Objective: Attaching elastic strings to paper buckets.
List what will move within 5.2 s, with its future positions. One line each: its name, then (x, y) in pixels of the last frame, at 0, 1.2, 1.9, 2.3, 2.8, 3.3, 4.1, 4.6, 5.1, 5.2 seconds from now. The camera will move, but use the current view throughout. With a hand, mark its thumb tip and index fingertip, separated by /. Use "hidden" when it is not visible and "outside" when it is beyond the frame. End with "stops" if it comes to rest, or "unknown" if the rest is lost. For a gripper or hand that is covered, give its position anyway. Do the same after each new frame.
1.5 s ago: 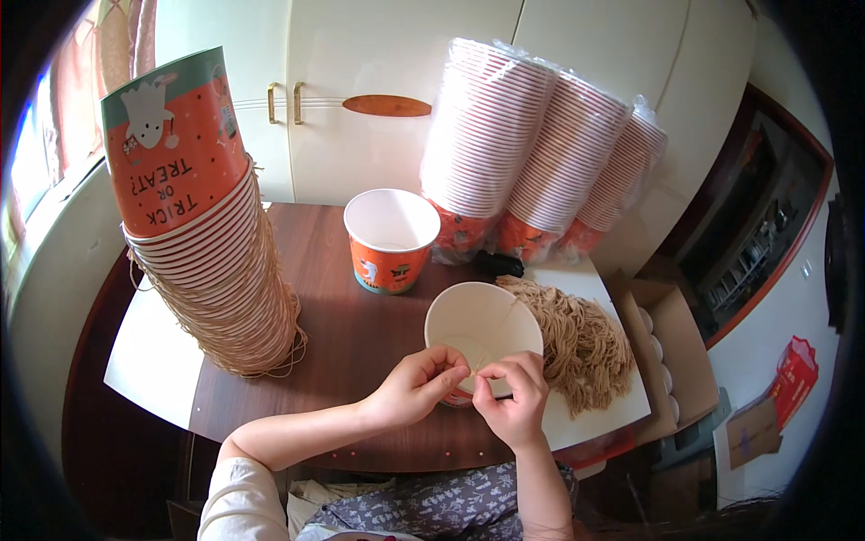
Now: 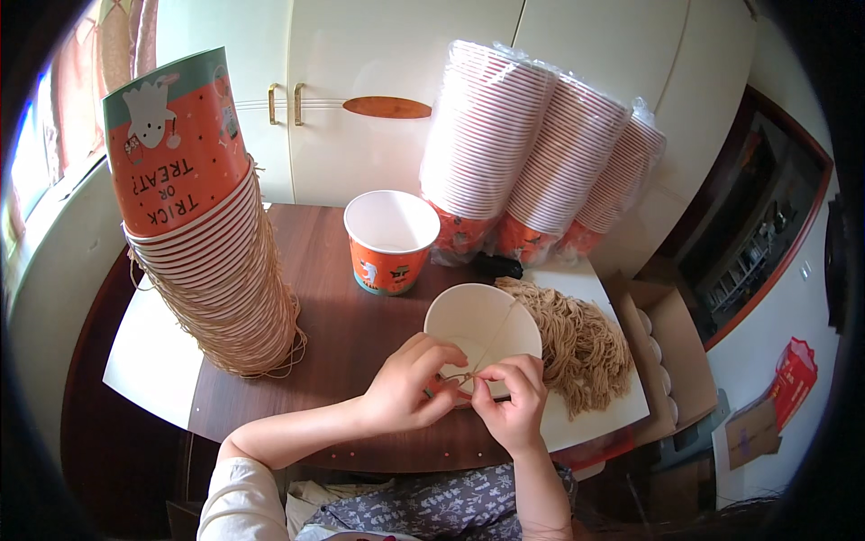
left hand: (454, 386)/(457, 368) (458, 378)/(461, 374) (460, 377)/(467, 373) (459, 377)/(467, 371) (463, 385)/(470, 380) (469, 395)/(466, 402) (464, 402)/(465, 401) (471, 384)/(483, 381) (469, 382)/(484, 392) (472, 387)/(483, 396)

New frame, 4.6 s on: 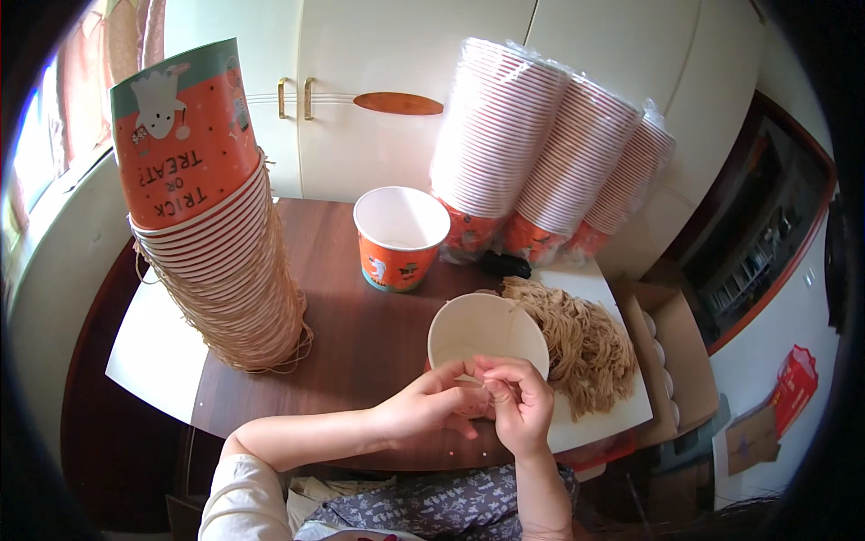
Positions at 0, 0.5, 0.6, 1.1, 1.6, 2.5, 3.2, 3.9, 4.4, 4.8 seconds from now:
orange Halloween paper bucket: (488, 348) (482, 352) (483, 355) (490, 361) (491, 367) (489, 378) (496, 370) (492, 362) stops
tan elastic string: (482, 380) (490, 378) (492, 383) (494, 388) (504, 383) (523, 365) (540, 365) (567, 353) (566, 353) (557, 383)
left hand: (480, 384)/(492, 381) (478, 381)/(493, 392) (481, 387)/(492, 396) (483, 399)/(488, 402) (481, 406)/(484, 394) (470, 396)/(466, 390) (448, 409)/(449, 404) (441, 398)/(442, 392) (440, 400)/(444, 388) (445, 401)/(452, 395)
right hand: (488, 378)/(488, 374) (495, 374)/(498, 370) (496, 374)/(501, 371) (507, 380)/(507, 374) (506, 376)/(511, 373) (550, 351)/(558, 350) (592, 340)/(594, 338) (599, 343)/(599, 342) (594, 341)/(595, 341) (578, 365)/(578, 351)

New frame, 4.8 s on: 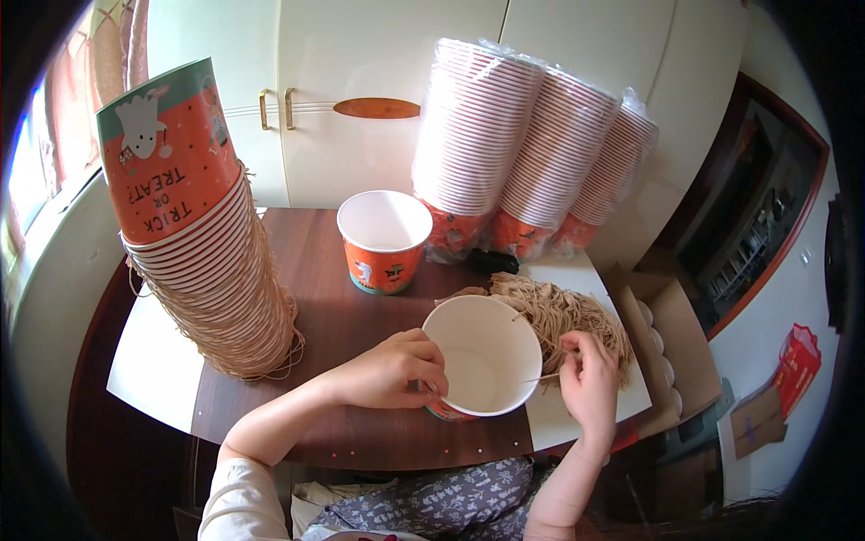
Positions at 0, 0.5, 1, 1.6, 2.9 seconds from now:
orange Halloween paper bucket: (481, 358) (480, 354) (476, 348) (480, 353) (434, 345)
tan elastic string: (546, 376) (525, 382) (523, 375) (494, 415) (355, 435)
left hand: (434, 398)/(440, 392) (435, 400)/(436, 391) (433, 398)/(434, 391) (414, 392)/(411, 385) (335, 333)/(309, 336)
right hand: (567, 357)/(567, 343) (446, 406)/(458, 399) (447, 404)/(453, 405) (495, 432)/(504, 411) (545, 323)/(545, 288)

